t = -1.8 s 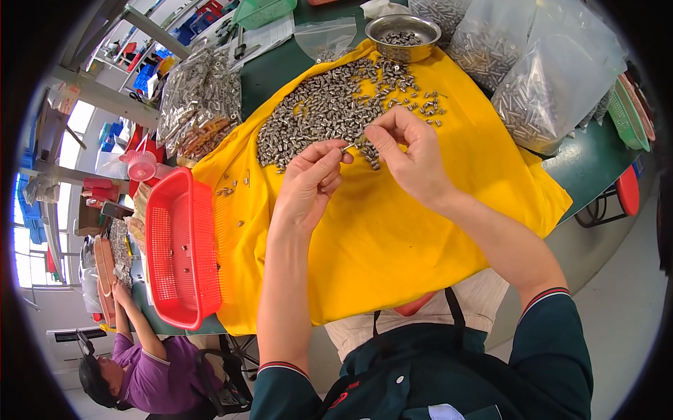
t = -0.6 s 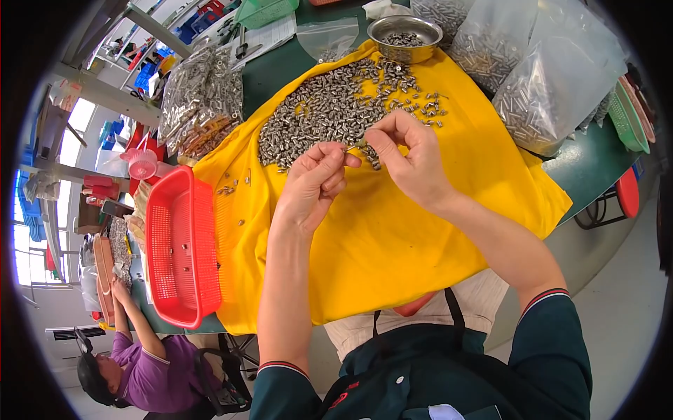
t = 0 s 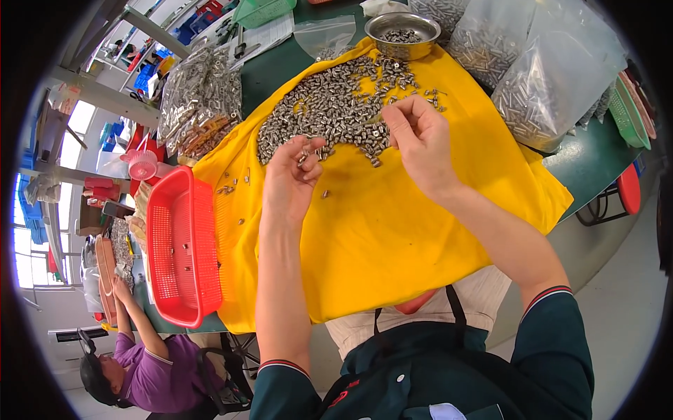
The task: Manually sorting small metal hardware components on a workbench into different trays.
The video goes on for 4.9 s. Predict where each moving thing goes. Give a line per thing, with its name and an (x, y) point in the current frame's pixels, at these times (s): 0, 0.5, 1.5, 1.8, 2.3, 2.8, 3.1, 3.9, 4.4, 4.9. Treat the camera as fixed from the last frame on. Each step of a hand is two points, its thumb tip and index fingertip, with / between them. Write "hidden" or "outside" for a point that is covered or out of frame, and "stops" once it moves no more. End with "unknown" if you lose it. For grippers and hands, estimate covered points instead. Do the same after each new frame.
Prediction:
thin metal pin tool with green grip: (375, 120) (369, 124) (358, 140) (369, 123) (359, 138) (366, 124) (367, 125) (357, 138) (358, 141) (363, 133)
handful of small metal parts: (303, 157) (315, 155) (341, 149) (339, 148) (340, 149) (323, 142) (328, 143) (341, 146) stops
left hand: (298, 138)/(301, 143) (330, 155)/(326, 152) (329, 148)/(336, 143) (331, 147)/(338, 140) (327, 145)/(334, 146) (313, 140)/(316, 144) (310, 142)/(312, 146) (327, 145)/(335, 140) (328, 146)/(337, 143) (331, 146)/(342, 138)
right hand: (380, 112)/(383, 121) (374, 117)/(378, 125) (365, 134)/(370, 136) (376, 119)/(381, 128) (365, 133)/(372, 136) (372, 120)/(377, 128) (374, 116)/(379, 126) (365, 131)/(371, 137) (364, 132)/(372, 136) (371, 124)/(376, 130)

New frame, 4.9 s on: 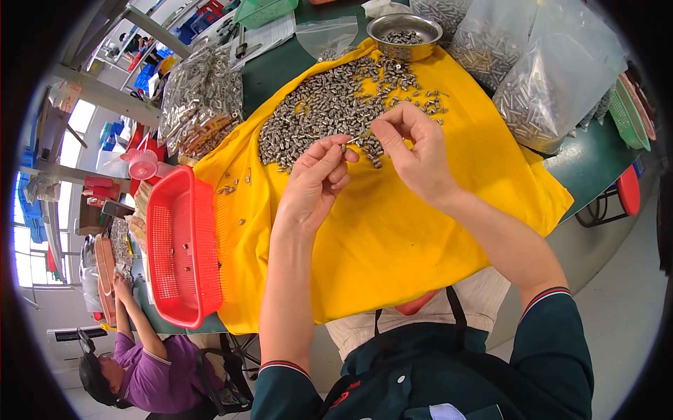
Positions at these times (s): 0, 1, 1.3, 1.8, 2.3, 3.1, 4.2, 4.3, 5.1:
thin metal pin tool with green grip: (365, 134) (360, 140) (371, 125) (378, 119) (374, 124) hidden (362, 140) (359, 141) (368, 128)
handful of small metal parts: (343, 148) (346, 148) (334, 142) (272, 148) (324, 153) (345, 147) (345, 148) (344, 147) hidden
left hand: (333, 147)/(343, 139) (333, 144)/(336, 149) (324, 141)/(329, 151) (281, 145)/(277, 144) (342, 146)/(338, 148) (333, 147)/(340, 143) (331, 144)/(341, 144) (331, 144)/(340, 144) (333, 163)/(327, 162)
right hand: (373, 126)/(378, 132) (366, 134)/(372, 139) (378, 118)/(384, 126) (383, 110)/(387, 119) (379, 117)/(385, 126) unknown

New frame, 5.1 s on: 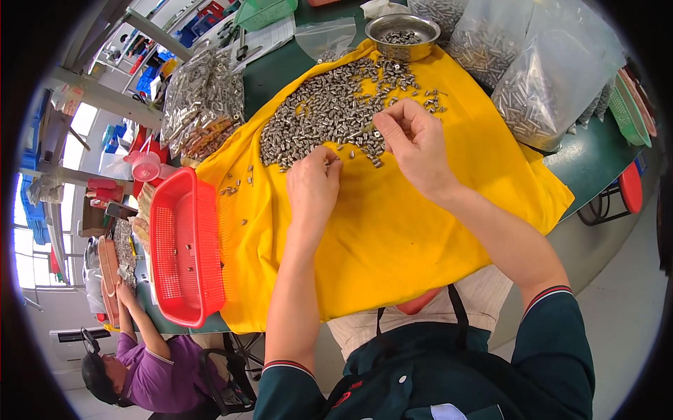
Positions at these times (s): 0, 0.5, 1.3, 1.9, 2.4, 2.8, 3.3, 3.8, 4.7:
thin metal pin tool with green grip: (368, 127) (364, 131) (360, 141) (368, 127) (360, 138) (359, 141) (370, 125) (367, 126) (358, 142)
handful of small metal parts: hidden hidden (343, 150) (337, 145) (343, 150) (343, 152) (327, 161) (343, 160) (346, 150)
left hand: (334, 162)/(329, 161) (340, 150)/(334, 151) (334, 152)/(334, 151) (326, 145)/(329, 144) (332, 151)/(344, 139) (333, 153)/(344, 143) (320, 142)/(331, 145) (358, 156)/(350, 151) (337, 150)/(344, 149)
right hand: (375, 120)/(379, 129) (370, 123)/(375, 131) (366, 135)/(373, 138) (376, 120)/(380, 127) (366, 130)/(373, 136) (364, 133)/(371, 139) (377, 117)/(380, 126) (375, 118)/(379, 125) (363, 134)/(372, 139)

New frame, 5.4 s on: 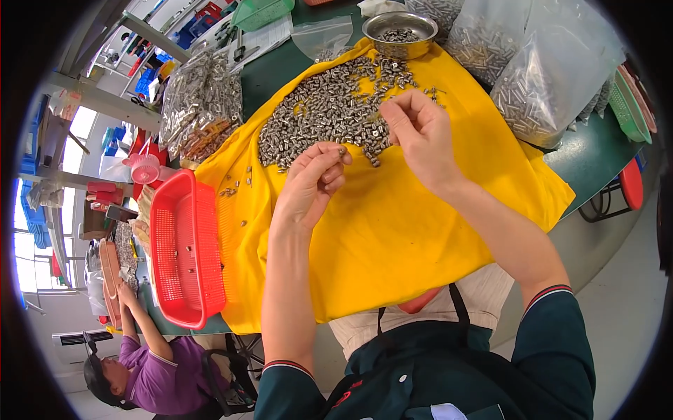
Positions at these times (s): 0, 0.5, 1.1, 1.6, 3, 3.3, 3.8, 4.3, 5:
thin metal pin tool with green grip: (374, 118) (358, 136) (356, 141) (386, 106) (360, 133) (360, 135) (359, 137) (356, 140) (365, 126)
handful of small metal parts: (342, 151) (338, 147) (344, 150) (330, 147) (341, 146) (341, 148) (340, 147) (343, 148) (318, 169)
left hand: (332, 151)/(337, 148) (327, 148)/(333, 147) (332, 151)/(335, 146) (321, 145)/(323, 143) (331, 149)/(339, 137) (328, 149)/(338, 140) (327, 148)/(340, 139) (330, 149)/(340, 149) (329, 162)/(324, 163)
right hand: (374, 114)/(380, 122) (364, 130)/(372, 135) (362, 133)/(368, 138) (390, 100)/(393, 110) (369, 124)/(373, 131) (366, 128)/(371, 133) (366, 128)/(373, 135) (361, 134)/(368, 138) (372, 118)/(376, 128)

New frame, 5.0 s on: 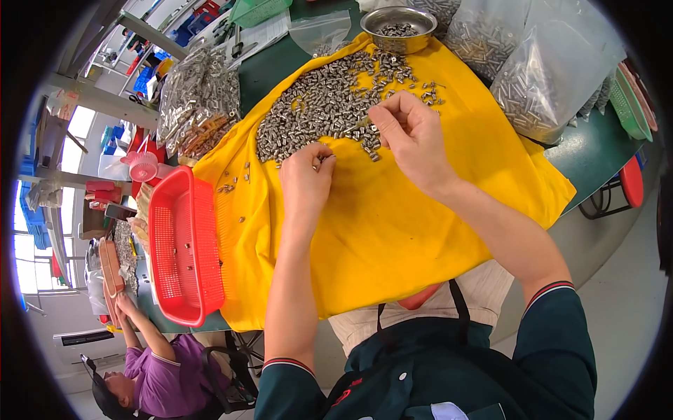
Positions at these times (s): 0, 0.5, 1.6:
thin metal pin tool with green grip: (364, 121) (355, 134) (359, 128)
handful of small metal parts: (317, 165) (336, 152) (336, 148)
left hand: (327, 157)/(323, 159) (327, 148)/(330, 158) (324, 143)/(333, 140)
right hand: (371, 112)/(375, 122) (361, 124)/(368, 130) (364, 120)/(371, 126)

